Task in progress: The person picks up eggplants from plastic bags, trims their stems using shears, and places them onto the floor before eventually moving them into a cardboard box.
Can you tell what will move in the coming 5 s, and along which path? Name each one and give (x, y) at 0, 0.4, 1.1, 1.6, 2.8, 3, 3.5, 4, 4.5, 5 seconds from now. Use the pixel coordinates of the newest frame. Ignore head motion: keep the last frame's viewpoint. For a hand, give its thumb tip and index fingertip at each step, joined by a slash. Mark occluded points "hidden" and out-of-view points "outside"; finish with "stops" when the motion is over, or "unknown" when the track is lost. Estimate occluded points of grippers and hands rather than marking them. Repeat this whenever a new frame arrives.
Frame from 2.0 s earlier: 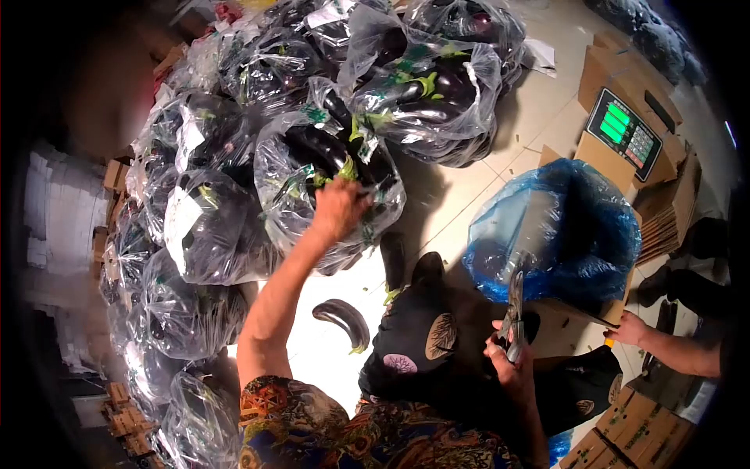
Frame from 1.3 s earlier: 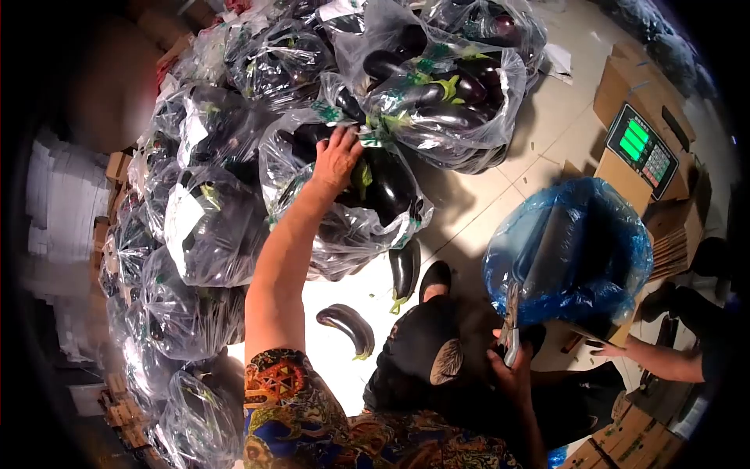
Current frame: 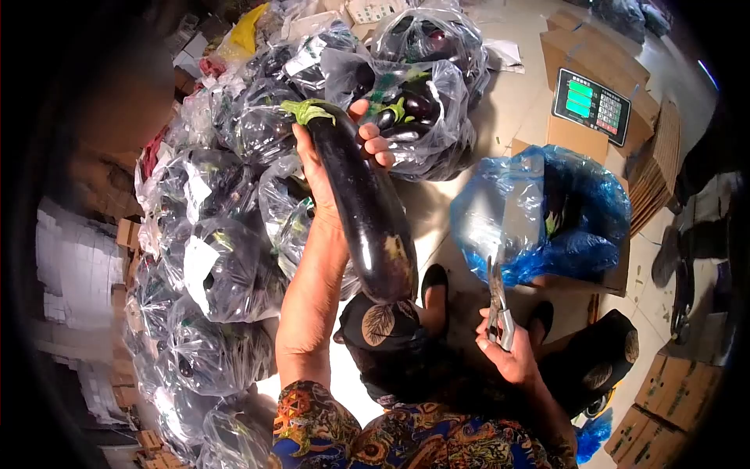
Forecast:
metal shears: (498, 305) (496, 314) (482, 263) (445, 256) (473, 279) (466, 280) (464, 286) (462, 292) (460, 299) (464, 279)
long eggplant with a pale blemish: (363, 205) (394, 195) (431, 209) (399, 223) (354, 344) (355, 351) stops
plump eggplant with brown scars: hidden hidden hidden hidden (365, 198) (365, 198) (355, 200) (342, 201) (324, 203) (315, 245)
left hand: (290, 127)/(365, 105) (339, 117)/(392, 102) (437, 228)/(441, 173) (407, 237)/(403, 197) (372, 324)/(362, 306) (351, 289)/(348, 289) (339, 165)/(337, 170) (340, 163)/(339, 159) (262, 179)/(280, 152) (280, 186)/(315, 159)
right hand: (479, 343)/(483, 317) (479, 349)/(483, 326) (468, 308)/(490, 263) (438, 293)/(456, 250) (457, 297)/(463, 285) (456, 306)/(462, 292) (448, 305)/(451, 285) (444, 306)/(447, 283) (456, 332)/(460, 304) (458, 313)/(463, 281)

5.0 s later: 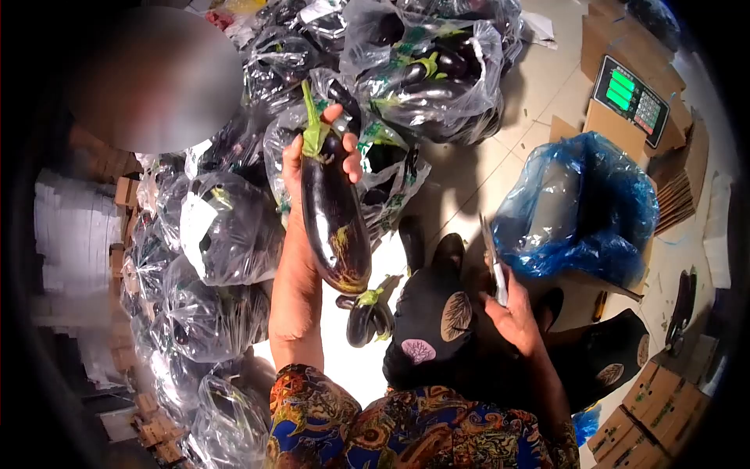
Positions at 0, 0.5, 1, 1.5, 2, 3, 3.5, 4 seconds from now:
metal shears: (493, 260) (494, 243) (474, 241) (471, 245) (484, 246) hidden hidden (473, 268)
plump eggplant with brown scars: (334, 211) (363, 229) (389, 258) (393, 262) (359, 289) (335, 333) stops
dark eggplant: hidden hidden hidden hidden hidden hidden (321, 142) (360, 126)
left hand: (294, 139)/(339, 108) (364, 165)/(394, 137) (425, 236)/(438, 192) (434, 243)/(447, 203) (394, 264)/(403, 233) (333, 164)/(343, 152) (313, 151)/(322, 132) (340, 134)/(335, 83)
right hand: (483, 297)/(492, 262) (484, 284)/(496, 244) (478, 276)/(482, 233) (474, 280)/(476, 245) (474, 277)/(481, 258) (487, 298)/(488, 281) (472, 300)/(476, 284) (481, 306)/(475, 262)

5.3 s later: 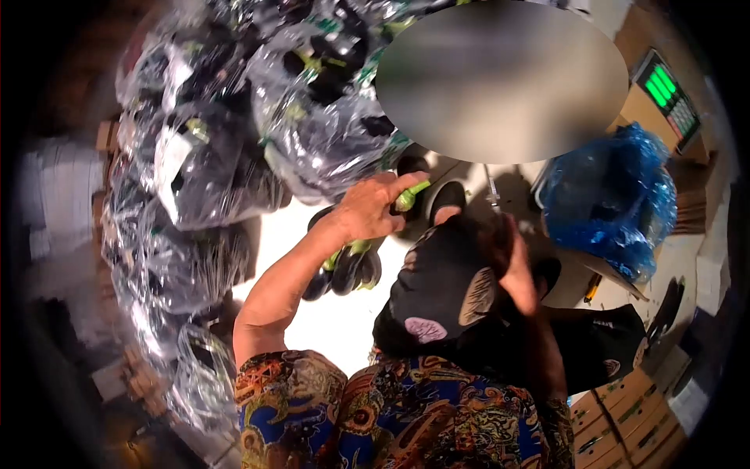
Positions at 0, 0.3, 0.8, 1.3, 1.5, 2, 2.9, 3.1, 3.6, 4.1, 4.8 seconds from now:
metal shears: (495, 199) (498, 224) (492, 232) (495, 236) hidden hidden (485, 203) (477, 193) (479, 194) (492, 202) (487, 232)
dark eggplant: (375, 217) (288, 256) (296, 274) stops
reddish-purple eggplant: hidden hidden hidden (330, 121) (337, 121) (335, 78) (342, 101) (347, 118) (354, 132) (308, 189) (307, 215)
clear plastic bag of eggplants: (325, 111) (325, 111) (313, 115) (326, 109) (369, 76) stops
left hand: (398, 223)/(425, 174) (312, 249)/(320, 229) (300, 141)/(296, 128) (360, 180)/(355, 176) (327, 125)/(336, 103) (312, 89)/(335, 58) (319, 110)/(340, 91) (331, 124)/(344, 107) (344, 139)/(355, 120) (297, 201)/(311, 177) (297, 213)/(290, 215)
right hand: (484, 234)/(494, 217) (484, 250)/(495, 238) (479, 257)/(485, 247) (476, 267)/(478, 255) (473, 267)/(476, 255) (477, 261)/(479, 242) (473, 246)/(478, 205) (463, 235)/(474, 191) (463, 228)/(474, 199) (477, 234)/(483, 222) (471, 267)/(477, 249)

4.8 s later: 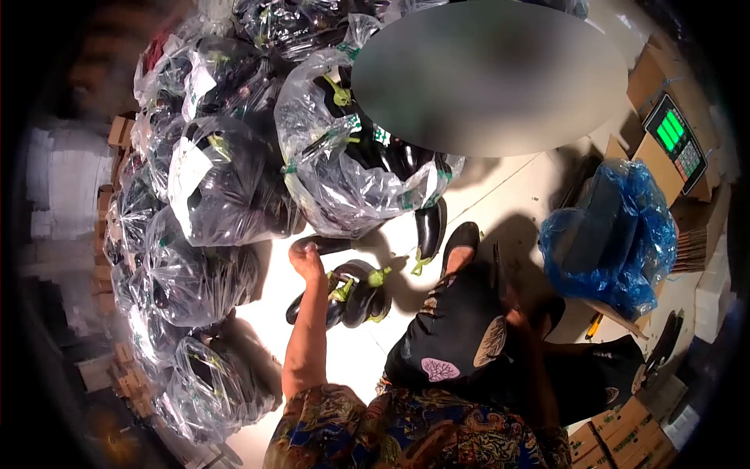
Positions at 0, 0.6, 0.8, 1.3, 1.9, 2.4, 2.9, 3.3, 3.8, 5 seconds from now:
metal shears: (497, 272) (500, 280) (496, 279) (495, 273) (508, 247) (527, 258) (517, 261) (518, 261) (494, 261) (505, 257)
reddish-purple eggplant: (322, 245) (344, 241) stops
dark eggplant with a long stem: hidden hidden hidden (414, 112) (398, 98) (445, 252) (448, 244) (378, 267) (327, 269) hidden
clear plastic bag of eggplants: (357, 152) (368, 134) (375, 127) (375, 141) stops
left hand: (313, 243)/(305, 243) (392, 106)/(405, 93) (391, 83)/(398, 67) (414, 102)/(420, 96) (348, 23)/(359, 12) (503, 212)/(503, 196) (502, 232)/(492, 213) (422, 265)/(427, 249) (372, 268)/(380, 259) (444, 218)/(469, 159)
right hand: (480, 305)/(486, 288) (491, 296)/(501, 286) (488, 293)/(495, 286) (485, 287)/(486, 287) (492, 286)/(496, 261) (516, 301)/(531, 249) (516, 294)/(525, 252) (502, 285)/(509, 264) (482, 295)/(491, 274) (497, 291)/(511, 250)

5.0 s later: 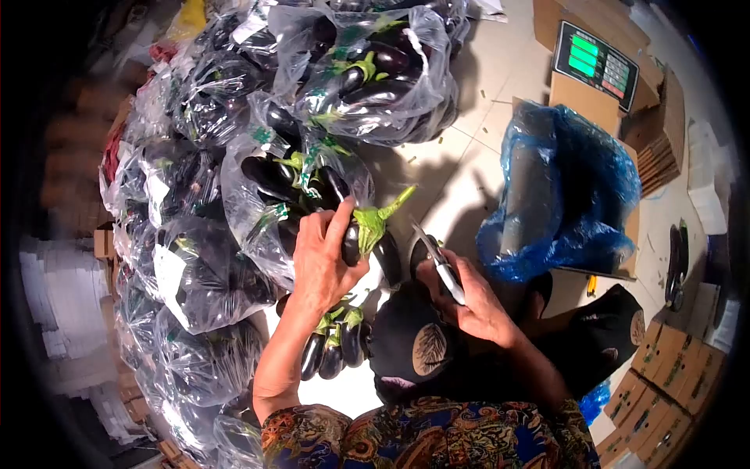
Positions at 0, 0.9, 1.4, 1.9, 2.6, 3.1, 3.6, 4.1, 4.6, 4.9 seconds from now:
metal shears: (439, 264) (454, 276) (459, 269) (473, 265) (451, 267) (444, 261) (451, 265) (447, 257) (458, 263) (472, 271)
dark eggplant with a broad green cap: (346, 238) (315, 327) (307, 320) stops
long glossy black eggplant: (285, 127) (285, 127) (285, 127) (283, 130) (274, 135) (165, 177) (286, 224) (336, 226) (282, 299) (316, 376)
left hand: (356, 256)/(350, 200) (324, 340)/(333, 308) (285, 294)/(281, 283) (300, 162)/(298, 157) (279, 144)/(277, 144) (247, 179)/(196, 159) (253, 235)/(238, 173) (296, 235)/(272, 193) (290, 288)/(272, 265) (306, 370)/(311, 363)
right hand: (445, 297)/(441, 256) (449, 304)/(449, 279) (452, 294)/(458, 277) (467, 290)/(475, 281) (450, 294)/(454, 272) (440, 306)/(435, 266) (446, 320)/(441, 265) (442, 304)/(439, 260) (451, 283)/(448, 275) (465, 288)/(457, 290)

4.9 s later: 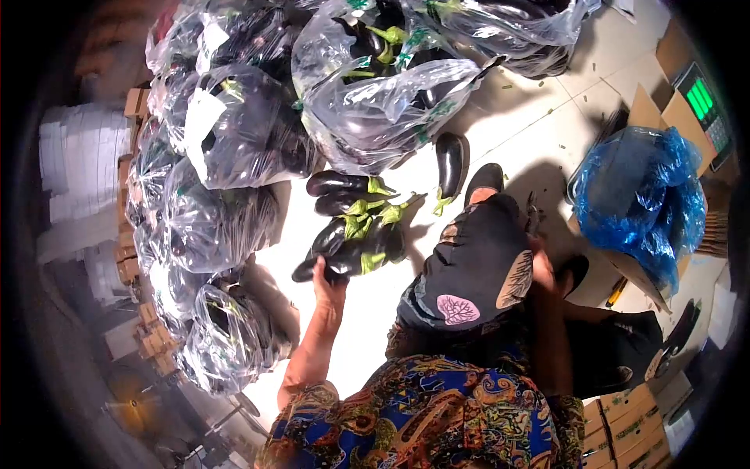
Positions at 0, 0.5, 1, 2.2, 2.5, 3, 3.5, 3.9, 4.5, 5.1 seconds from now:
metal shears: (531, 220) (530, 220) (531, 214) (532, 182) (543, 193) (533, 188) (527, 200) (522, 211) (527, 213) (532, 214)
long glossy black eggplant: (334, 266) (376, 305) stops
dark eggplant: hidden hidden (371, 92) (438, 98) (462, 161) (444, 177) (393, 267) hidden hidden hidden
slender dark eggplant: hidden hidden hidden hidden hidden hidden hidden hidden (376, 96) (376, 46)
clear plastic bag of eggplants: (381, 88) (381, 88) (379, 75) (387, 73) stops
left hand: (321, 257)/(329, 252) (323, 207)/(325, 200) (361, 172)/(360, 167) (429, 19)/(441, 30) (525, 138)/(519, 140) (488, 172)/(493, 160) (421, 244)/(428, 238) (392, 133)/(399, 102) (354, 108)/(374, 81) (374, 42)/(363, 56)
right hand: (519, 233)/(507, 232) (514, 238)/(504, 236) (522, 241)/(509, 236) (515, 226)/(532, 194) (537, 229)/(551, 187) (522, 228)/(534, 204) (511, 226)/(515, 212) (511, 229)/(522, 209) (511, 229)/(522, 214) (515, 233)/(526, 219)

